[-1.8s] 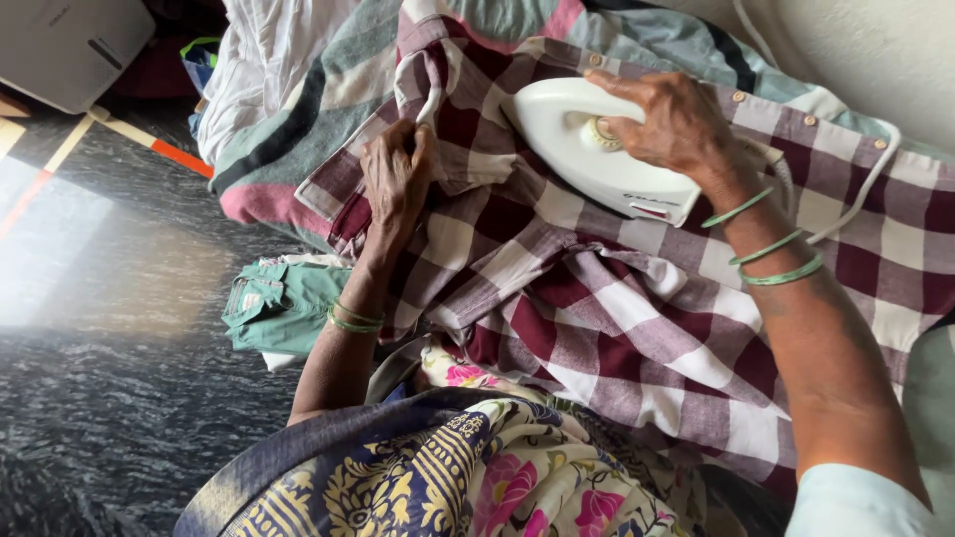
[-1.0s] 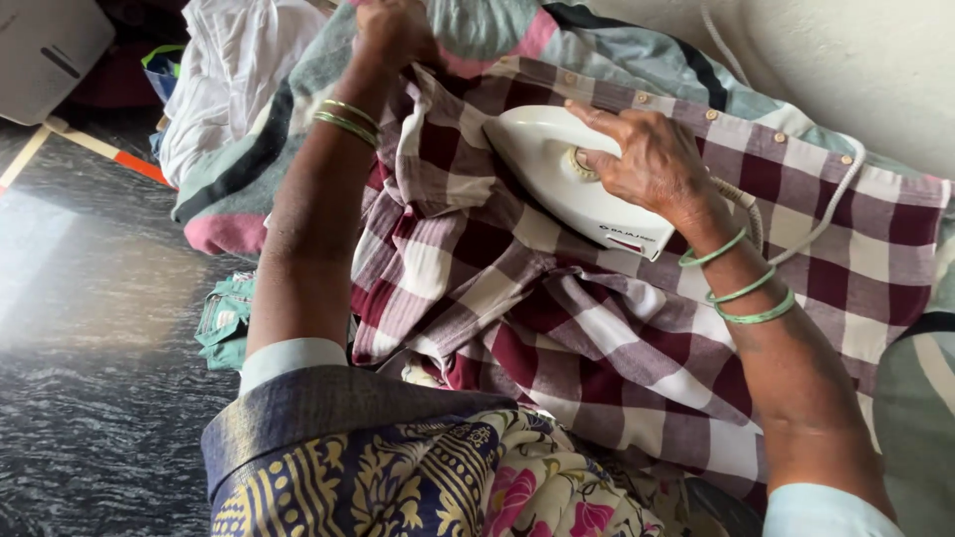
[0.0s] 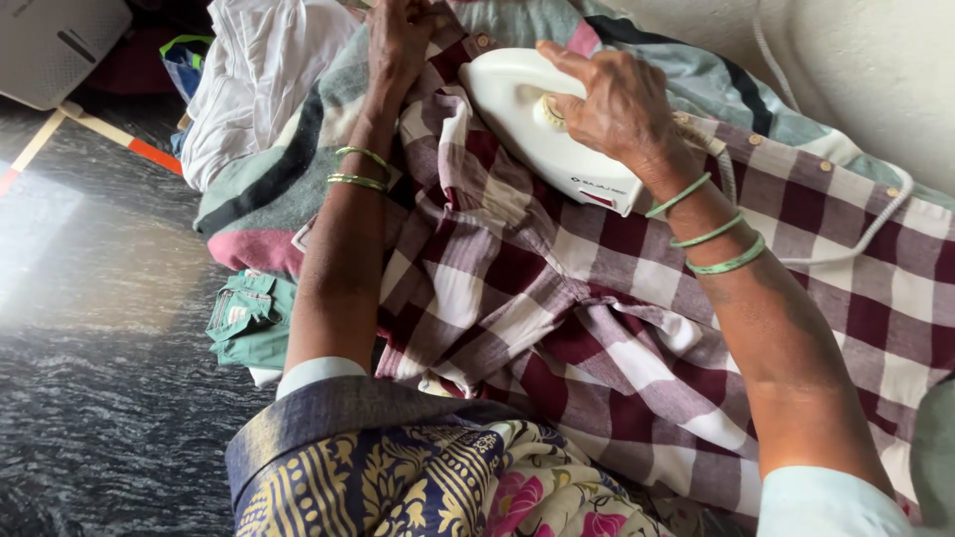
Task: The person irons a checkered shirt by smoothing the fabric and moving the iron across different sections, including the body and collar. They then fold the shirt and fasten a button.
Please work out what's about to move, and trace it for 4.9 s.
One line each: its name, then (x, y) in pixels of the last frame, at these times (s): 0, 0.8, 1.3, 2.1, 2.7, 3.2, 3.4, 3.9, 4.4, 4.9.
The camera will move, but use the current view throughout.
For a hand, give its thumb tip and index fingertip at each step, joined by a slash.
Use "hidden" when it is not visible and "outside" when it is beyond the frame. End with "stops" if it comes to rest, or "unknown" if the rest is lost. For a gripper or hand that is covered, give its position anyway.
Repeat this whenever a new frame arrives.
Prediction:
white electric iron: (552, 125) (613, 178) (557, 159) (550, 129) (607, 206) (594, 209) (578, 194) (615, 173) (613, 201) (576, 188)
left hand: (437, 16)/(422, 4) (467, 183)/(460, 79) (460, 189)/(452, 66) stops
right hand: (559, 102)/(547, 50) (622, 174)/(599, 126) (571, 145)/(547, 98) (563, 97)/(547, 50) (615, 200)/(588, 153) (597, 212)/(572, 154) (583, 195)/(565, 138) (641, 150)/(617, 100) (619, 192)/(605, 143) (580, 180)/(568, 129)

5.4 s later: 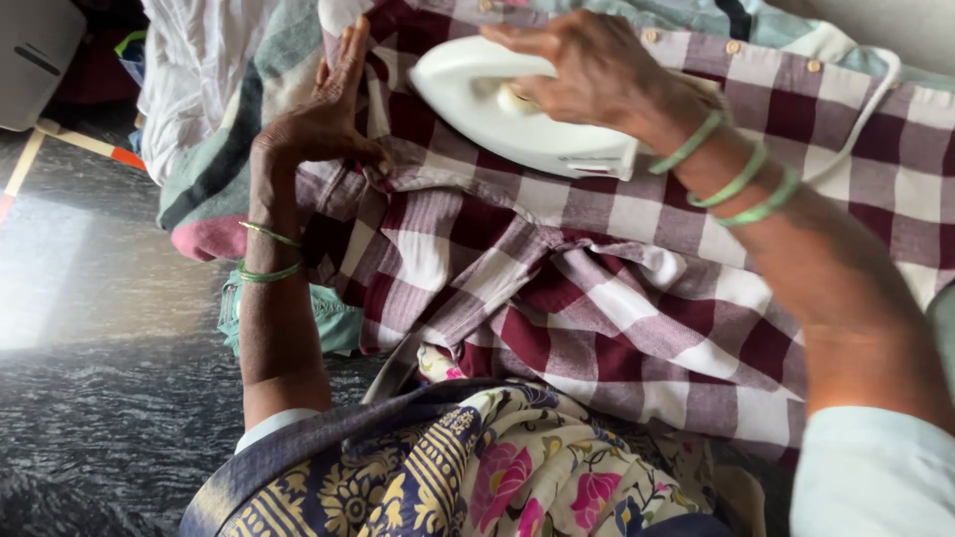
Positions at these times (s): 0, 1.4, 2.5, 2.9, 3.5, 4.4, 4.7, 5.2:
white electric iron: (522, 107) (754, 173) outside outside outside outside stops
maroon and white checkered shirt: (582, 242) (598, 248) (634, 215) (634, 215) (634, 215) (655, 230) (732, 261) (727, 245)
left hand: (393, 166)/(356, 24) (418, 214)/(415, 184) (616, 102)/(608, 31) (603, 130)/(590, 64) (593, 137)/(579, 71) (420, 56)/(395, 19) (546, 134)/(590, 98) (614, 249)/(656, 205)
right hand: (516, 83)/(497, 31) (742, 141)/(747, 98) outside outside outside (725, 291)/(724, 249) (696, 227)/(727, 153) (710, 215)/(717, 211)

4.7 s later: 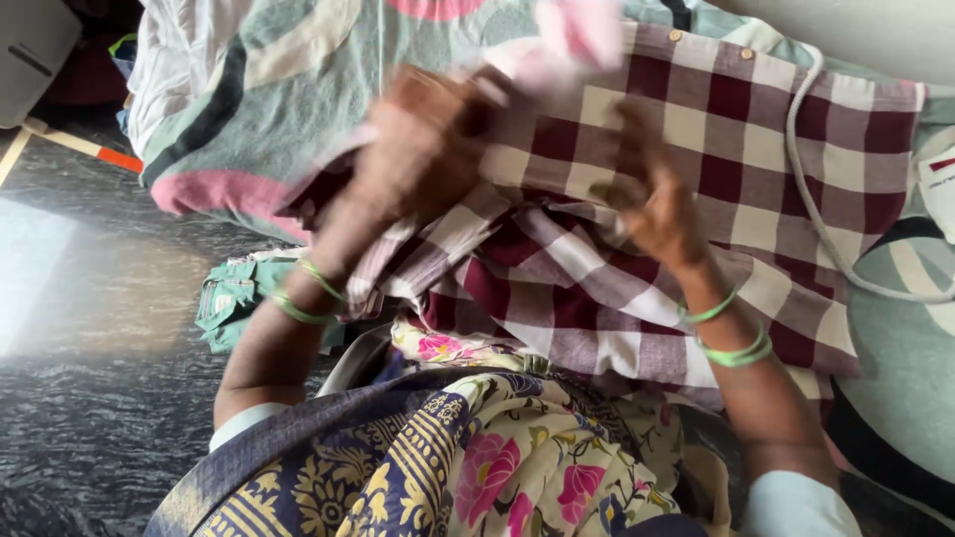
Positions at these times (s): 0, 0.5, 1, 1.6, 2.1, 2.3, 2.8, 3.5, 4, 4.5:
maroon and white checkered shirt: (627, 224) (628, 212) (621, 214) (647, 220) (650, 230) (658, 233) (658, 239) (669, 235) (696, 211) (591, 188)
left hand: (449, 114)/(482, 74) (513, 218)/(539, 169) (459, 231)/(495, 178) (514, 282)/(600, 244) (506, 277)/(523, 244) (505, 239)/(518, 227) (508, 233)/(518, 216) (451, 231)/(454, 212) (552, 283)/(603, 244) (520, 190)/(545, 172)
right hand: (588, 192)/(612, 119) (618, 186)/(622, 182) (665, 164)/(712, 180) (764, 145)/(792, 140) (712, 194)/(704, 148) (713, 239)/(682, 171) (651, 239)/(645, 200) (702, 333)/(675, 314) (614, 333)/(598, 302) (611, 105)/(611, 85)

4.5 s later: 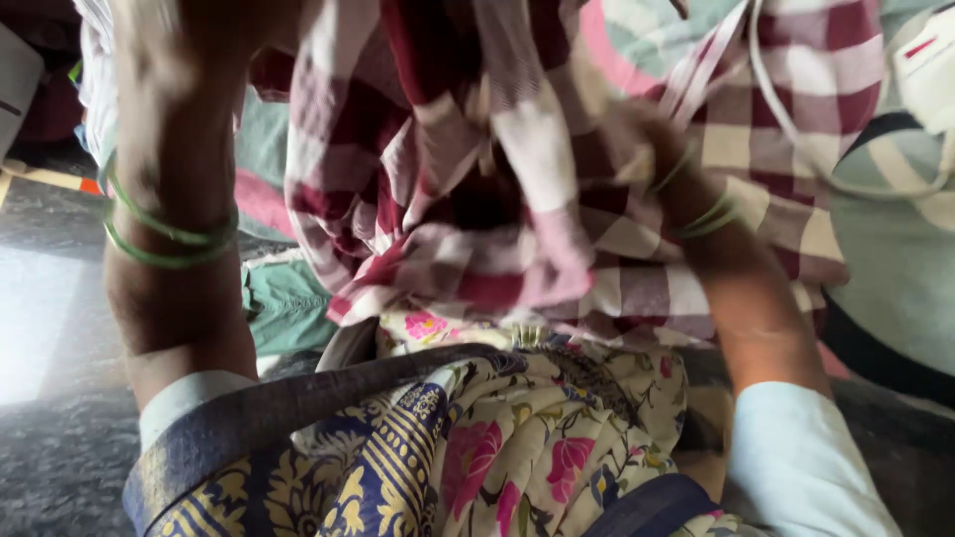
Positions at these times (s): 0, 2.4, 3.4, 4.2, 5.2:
maroon and white checkered shirt: (537, 164) hidden (550, 178) (578, 182) (609, 184)
right hand: (548, 73)/(548, 52) (576, 160)/(583, 77) (562, 81)/outside outside outside

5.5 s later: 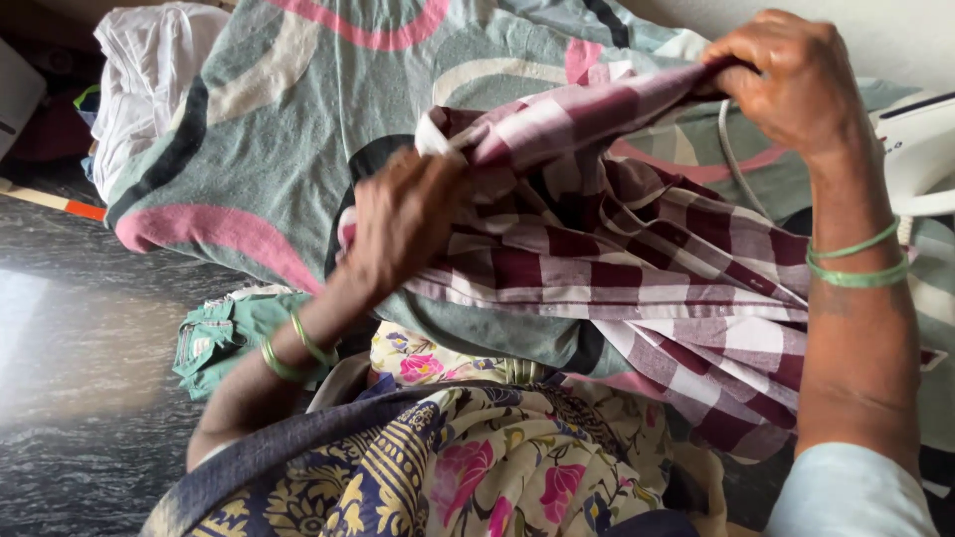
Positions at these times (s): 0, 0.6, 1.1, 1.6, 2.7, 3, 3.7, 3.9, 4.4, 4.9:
white electric iron: (916, 152) (916, 152) (916, 152) (916, 152) (916, 152) (916, 152) (916, 152) (916, 152) outside (824, 7)
maroon and white checkered shirt: (634, 246) (671, 207) (656, 202) (570, 211) (572, 210) (572, 205) (589, 226) stops
left hand: (457, 191)/(455, 174) (542, 302)/(563, 270) (460, 239)/(468, 216) (369, 214)/(357, 200) (421, 165)/(447, 126) (430, 163)/(456, 136) (408, 175)/(451, 138) (398, 181)/(441, 147) (415, 185)/(463, 150) (409, 211)/(446, 164)
right hand: (719, 72)/(713, 64) (845, 109)/(837, 93) (660, 48)/(657, 33) (480, 26)/(478, 7) (489, 25)/outside (475, 26)/outside (616, 45)/outside (874, 100)/(871, 92) outside (841, 35)/outside

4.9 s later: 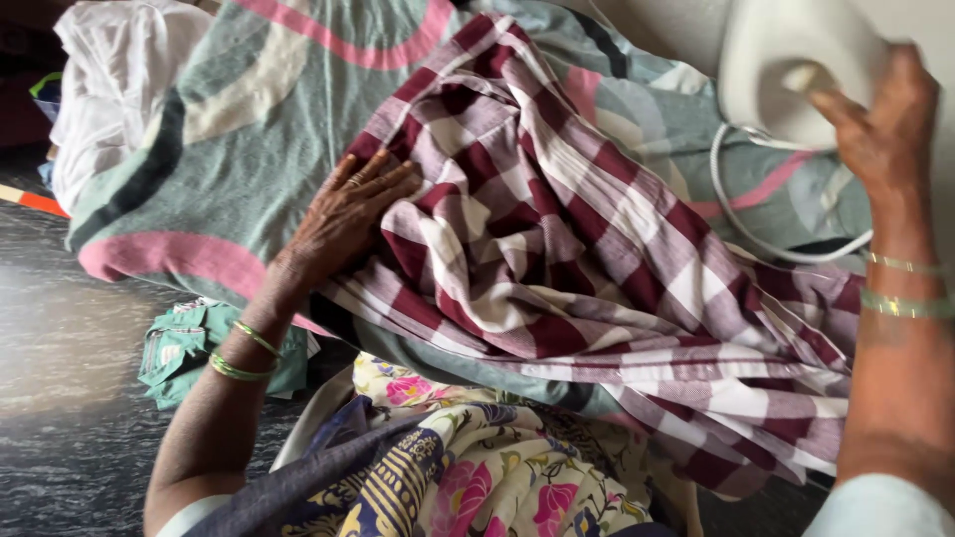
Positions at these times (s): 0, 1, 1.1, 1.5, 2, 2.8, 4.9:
white electric iron: (798, 72) (464, 59) (464, 64) (461, 88) (447, 99) (440, 97) (418, 99)
maroon and white checkered shirt: (567, 268) (567, 268) (567, 268) (566, 251) (580, 217) (561, 224) (555, 249)
left hand: (375, 219)/(417, 176) (337, 233)/(378, 193) (327, 248)/(358, 207) (323, 251)/(335, 232) (365, 217)/(334, 197) (325, 223)/(305, 214) (311, 243)/(288, 229)
right hand: (811, 101)/(853, 61) (509, 24)/(474, 26) (513, 34)/(481, 39) (515, 66)/(487, 71) (488, 67)/(462, 65) (476, 55)/(461, 47) (409, 82)/(394, 59)

